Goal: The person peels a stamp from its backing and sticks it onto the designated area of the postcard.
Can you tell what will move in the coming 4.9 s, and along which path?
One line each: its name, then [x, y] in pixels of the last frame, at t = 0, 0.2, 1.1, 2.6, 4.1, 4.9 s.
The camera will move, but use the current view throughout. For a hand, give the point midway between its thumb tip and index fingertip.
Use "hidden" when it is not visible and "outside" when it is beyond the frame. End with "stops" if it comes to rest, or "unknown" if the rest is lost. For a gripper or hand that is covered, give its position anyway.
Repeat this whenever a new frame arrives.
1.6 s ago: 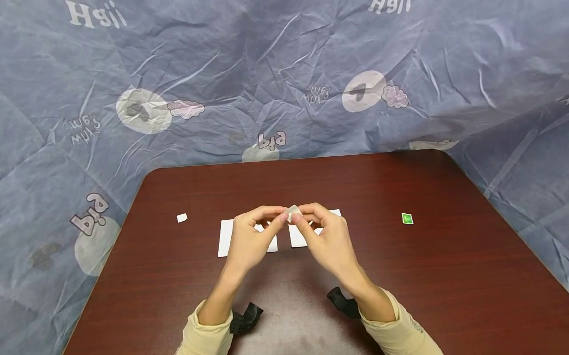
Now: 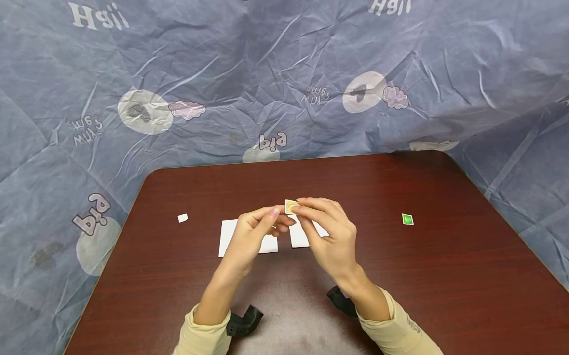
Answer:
yellow stamp: [292, 207] [287, 209] [284, 213] [287, 209] [298, 223] [292, 214]
left hand: [292, 212] [289, 216] [286, 217] [286, 215] [302, 234] [300, 226]
right hand: [303, 211] [298, 214] [291, 216] [296, 211] [302, 209] [303, 209]

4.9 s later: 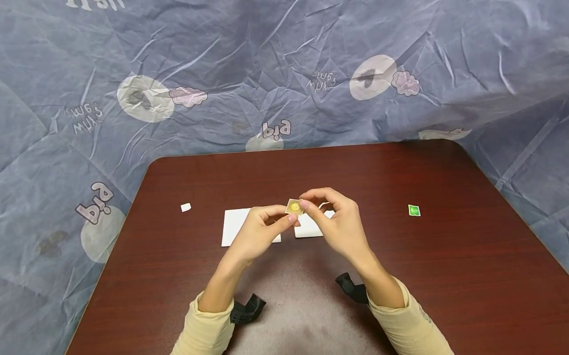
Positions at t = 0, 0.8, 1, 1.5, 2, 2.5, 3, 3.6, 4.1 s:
yellow stamp: [295, 207] [302, 191] [302, 191] [294, 198] [283, 205] [274, 208] stops
left hand: [304, 219] [271, 206] [263, 211] [250, 219] [252, 220] unknown
right hand: [307, 202] [314, 191] [312, 192] [304, 198] [290, 204] [281, 206] [277, 209] stops

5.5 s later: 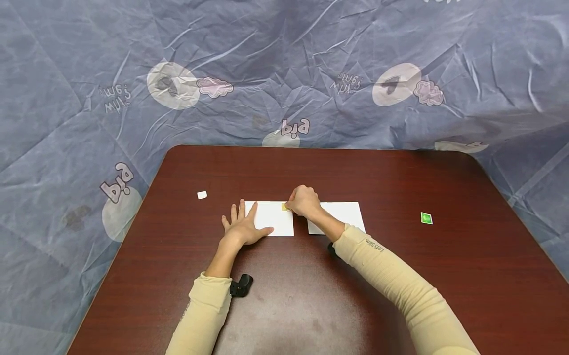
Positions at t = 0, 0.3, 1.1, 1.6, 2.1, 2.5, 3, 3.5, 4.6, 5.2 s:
right hand: [294, 207] [295, 206] [292, 192] stops

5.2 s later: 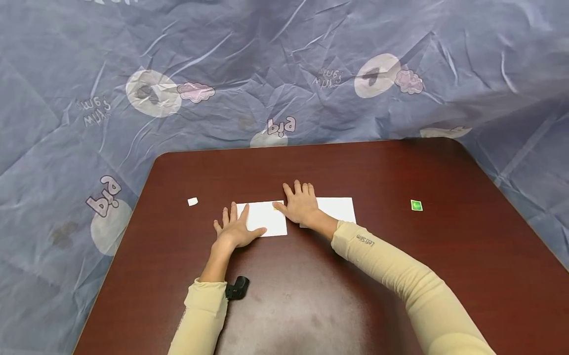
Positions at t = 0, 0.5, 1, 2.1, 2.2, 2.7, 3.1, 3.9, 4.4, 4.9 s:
green stamp with white backing: [417, 205] [417, 205] hidden [417, 201] [416, 200] [399, 198] [378, 204] [306, 215] [300, 212] [294, 209]
right hand: [285, 193] [308, 186] [396, 184] [429, 206] [428, 204] [411, 199] [386, 200] [314, 212] [308, 208] [301, 210]

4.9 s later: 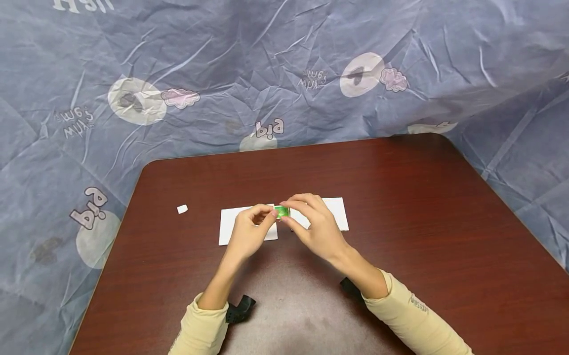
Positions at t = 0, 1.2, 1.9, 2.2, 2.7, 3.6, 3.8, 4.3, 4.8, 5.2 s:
green stamp with white backing: [282, 212] [268, 205] [267, 206] [267, 206] [268, 205] [268, 206] [268, 205] [271, 206] [279, 202] [277, 201]
left hand: [284, 213] [271, 201] [273, 201] [273, 200] [273, 201] [272, 201] [273, 200] [273, 199] [277, 207] [277, 206]
right hand: [288, 212] [277, 206] [277, 209] [278, 209] [279, 210] [278, 211] [279, 210] [282, 206] [286, 199] [280, 205]

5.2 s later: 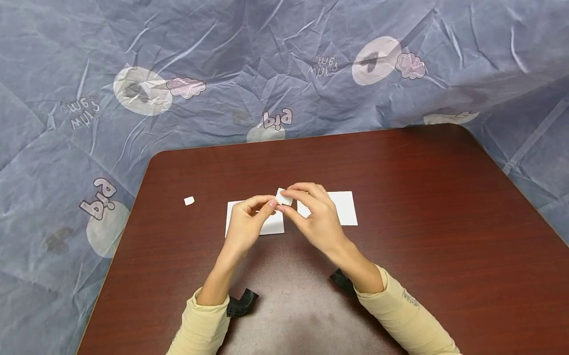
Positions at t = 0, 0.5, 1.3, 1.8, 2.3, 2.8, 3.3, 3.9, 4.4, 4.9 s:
right hand: [286, 201] [289, 200] [289, 200] [290, 199] [291, 199] [291, 199] [293, 198] [295, 196] stops

